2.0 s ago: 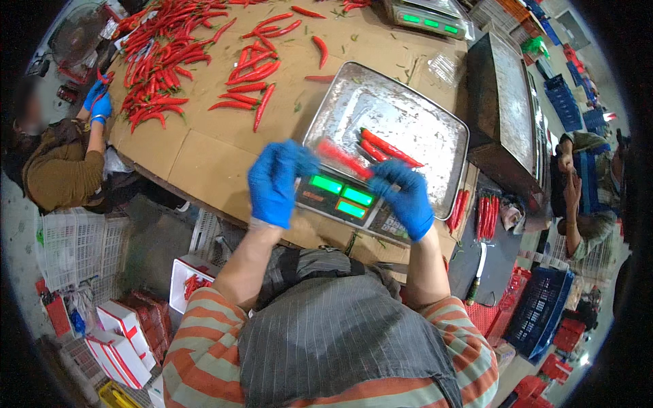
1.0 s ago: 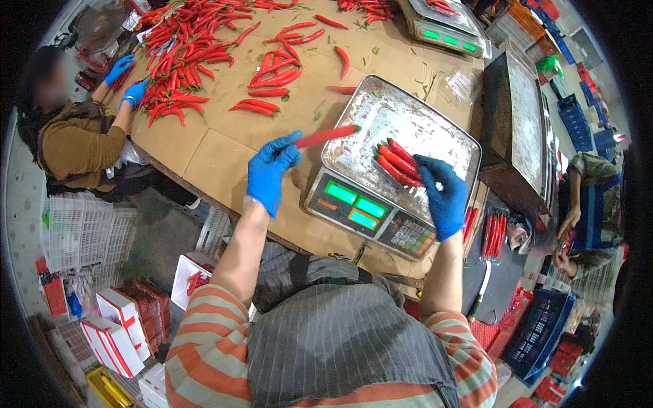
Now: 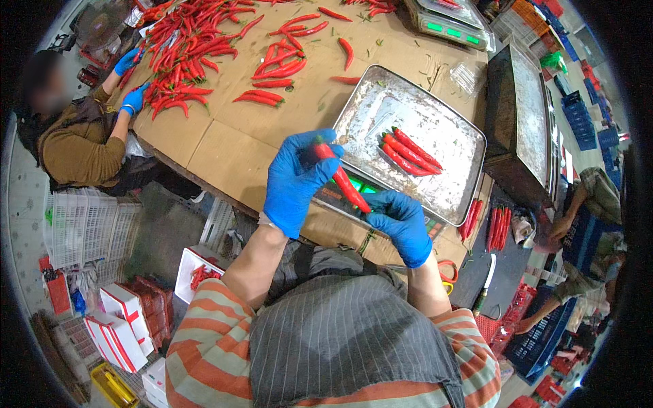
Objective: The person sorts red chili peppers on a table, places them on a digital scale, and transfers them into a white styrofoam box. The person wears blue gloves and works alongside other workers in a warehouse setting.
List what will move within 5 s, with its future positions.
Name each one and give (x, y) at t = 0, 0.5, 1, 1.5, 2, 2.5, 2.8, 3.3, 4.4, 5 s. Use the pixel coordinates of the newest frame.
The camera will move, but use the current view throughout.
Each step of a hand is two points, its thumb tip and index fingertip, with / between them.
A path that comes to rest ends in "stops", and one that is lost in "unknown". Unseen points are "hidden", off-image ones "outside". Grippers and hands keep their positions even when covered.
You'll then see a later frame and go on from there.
red chili pepper: (341, 177) (338, 168) (348, 176) (405, 151) stops
red chili pepper: (263, 94) (263, 94) (263, 94) (263, 94) (271, 97) (264, 112) (314, 149) (348, 180) (380, 161) (419, 128)
red chili pepper: (255, 99) (255, 99) (255, 99) (255, 99) (267, 103) (259, 108) (308, 164) (305, 179) (309, 177) (350, 178)
left hand: (338, 165)/(327, 132) (319, 152)/(321, 141) (349, 170)/(337, 154) (285, 130)/(289, 126) (264, 102)/(264, 84) (263, 122)/(256, 108) (304, 140)/(313, 126) (319, 159)/(324, 137) (305, 150)/(320, 138) (342, 167)/(348, 147)
right hand: (370, 214)/(364, 198) (393, 196)/(364, 187) (374, 197)/(376, 175) (433, 151)/(435, 144) (438, 155)/(442, 139) (434, 179)/(437, 162) (368, 192)/(371, 168) (362, 204)/(349, 191) (399, 187)/(403, 167) (436, 150)/(437, 139)

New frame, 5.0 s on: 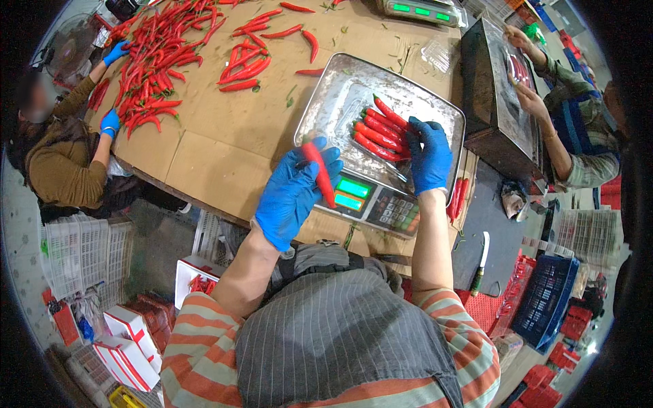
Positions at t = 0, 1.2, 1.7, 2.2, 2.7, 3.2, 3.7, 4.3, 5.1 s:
red chili pepper: (320, 173) (325, 179) (314, 169) (319, 176) (384, 123) stops
red chili pepper: (239, 86) (239, 86) (239, 86) (239, 86) (239, 86) (243, 88) (287, 140) (308, 163) (336, 174)
left hand: (311, 163)/(317, 141) (326, 175)/(317, 132) (316, 170)/(298, 142) (324, 172)/(309, 159) (264, 120)/(268, 116) (244, 92)/(245, 81) (280, 135)/(274, 108) (312, 168)/(292, 123) (321, 172)/(313, 143)
right hand: (412, 134)/(412, 122) (362, 202)/(332, 207) (376, 183)/(371, 169) (346, 201)/(347, 178) (409, 144)/(411, 129) (406, 163)/(408, 144) (358, 183)/(360, 156) (351, 192)/(330, 201) (356, 194)/(355, 178)

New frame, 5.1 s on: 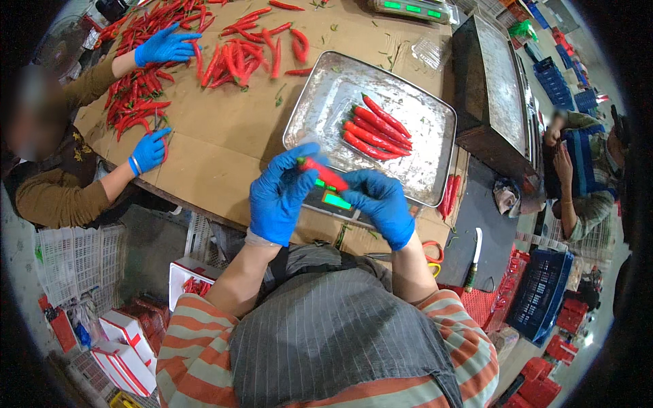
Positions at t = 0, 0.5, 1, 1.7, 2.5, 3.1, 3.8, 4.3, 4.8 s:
red chili pepper: (325, 174) (370, 129) (376, 132) (376, 132) (376, 132) (376, 132) hidden hidden hidden
red chili pepper: hidden (284, 66) (280, 56) (310, 139) (301, 172) (307, 172) (371, 141) stops
left hand: (311, 173)/(302, 144) (269, 124)/(266, 112) (296, 80)/(285, 64) (287, 166)/(284, 145) (295, 173)/(290, 153) (296, 169)/(282, 142) (242, 114)/(229, 99) (302, 75)/(298, 70) (248, 107)/(242, 97)
right hand: (347, 194)/(346, 178) (399, 152)/(403, 134) (399, 172)/(401, 157) (356, 174)/(353, 150) (335, 193)/(336, 166) (335, 200)/(335, 183) (400, 164)/(409, 144) (414, 182)/(418, 165) (401, 173)/(405, 158)

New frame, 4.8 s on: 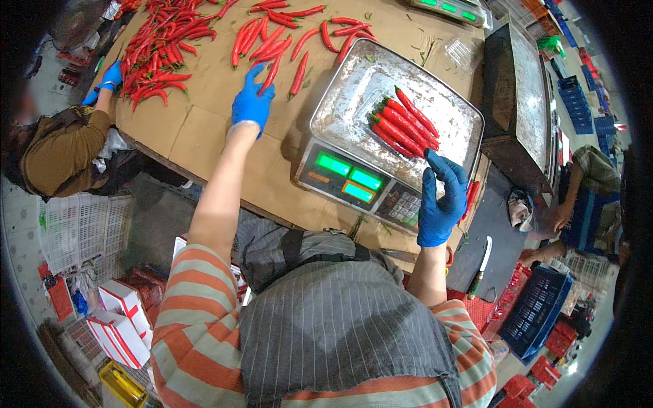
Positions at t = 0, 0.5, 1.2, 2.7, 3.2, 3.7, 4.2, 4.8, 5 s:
red chili pepper: (270, 75) (354, 169) (348, 162) (314, 172) (221, 222) (196, 272) hidden hidden hidden
left hand: (272, 86)/(266, 76) (337, 179)/(339, 151) (319, 156)/(318, 129) (295, 165)/(305, 156) (213, 212)/(221, 207) (196, 279)/(194, 272) (163, 200)/(164, 194) (296, 93)/(285, 76) (275, 95)/(272, 86)
right hand: (426, 173)/(432, 158) (379, 179)/(379, 157) (386, 189)/(387, 164) (364, 198)/(363, 188) (318, 207)/(306, 204) (333, 211)/(322, 209) (323, 222)/(311, 217) (363, 212)/(352, 203) (358, 205)/(346, 195)

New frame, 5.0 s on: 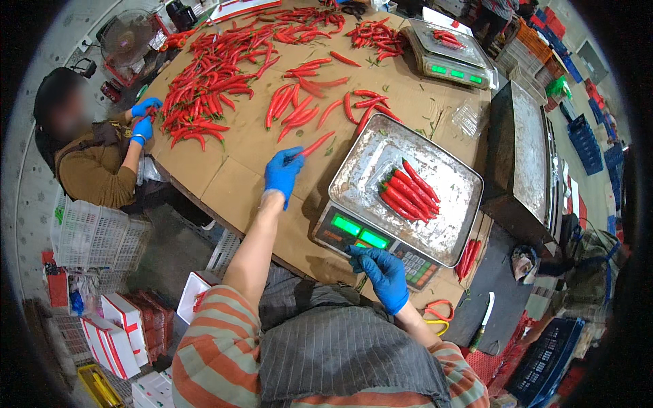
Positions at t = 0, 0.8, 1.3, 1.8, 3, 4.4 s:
red chili pepper: (315, 145) (353, 225) (349, 223) (348, 223) (344, 234) (410, 196)
left hand: (301, 159)/(298, 151) (308, 216)/(311, 195) (332, 219)/(331, 195) (331, 220)/(326, 200) (325, 203)/(333, 190) (273, 188)/(287, 184)
right hand: (364, 259)/(355, 251) (379, 240)/(380, 224) (374, 254)/(375, 242) (377, 250)/(377, 239) (370, 269)/(356, 268) (466, 233)/(475, 221)

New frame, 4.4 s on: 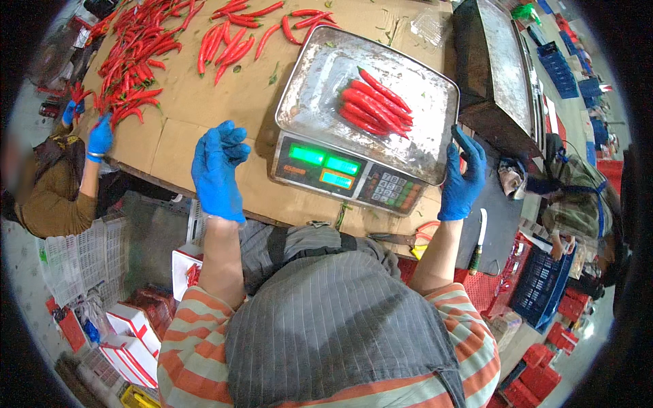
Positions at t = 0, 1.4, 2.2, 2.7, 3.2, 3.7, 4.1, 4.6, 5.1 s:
clear plastic tray of red chilies: (375, 107) (375, 107) (375, 107) (375, 107) (374, 114) (344, 142) (317, 168) (317, 178) (367, 110)
red chili pepper: (385, 91) (385, 91) (385, 91) (385, 91) (384, 91) (360, 112) (326, 139) (324, 143) (374, 84)
red chili pepper: (381, 100) (381, 100) (381, 100) (381, 100) (380, 100) (352, 123) (318, 152) (317, 158) (370, 93)
red chili pepper: (373, 108) (373, 108) (373, 108) (373, 108) (373, 106) (343, 132) (310, 162) (309, 171) (364, 102)
left hand: (210, 134)/(228, 125) (363, 116)/(376, 101) (338, 124)/(348, 105) (336, 120)/(342, 105) (327, 79)/(327, 71) (277, 114)/(273, 92) (245, 155)/(267, 129) (255, 152)/(265, 131) (334, 106)/(315, 80)
right hand: (449, 147)/(459, 132) (409, 149)/(419, 132) (396, 155)/(400, 141) (424, 153)/(433, 137) (424, 140)/(424, 140) (392, 178)/(389, 176) (363, 208)/(363, 195) (364, 211)/(363, 195) (411, 133)/(415, 135)

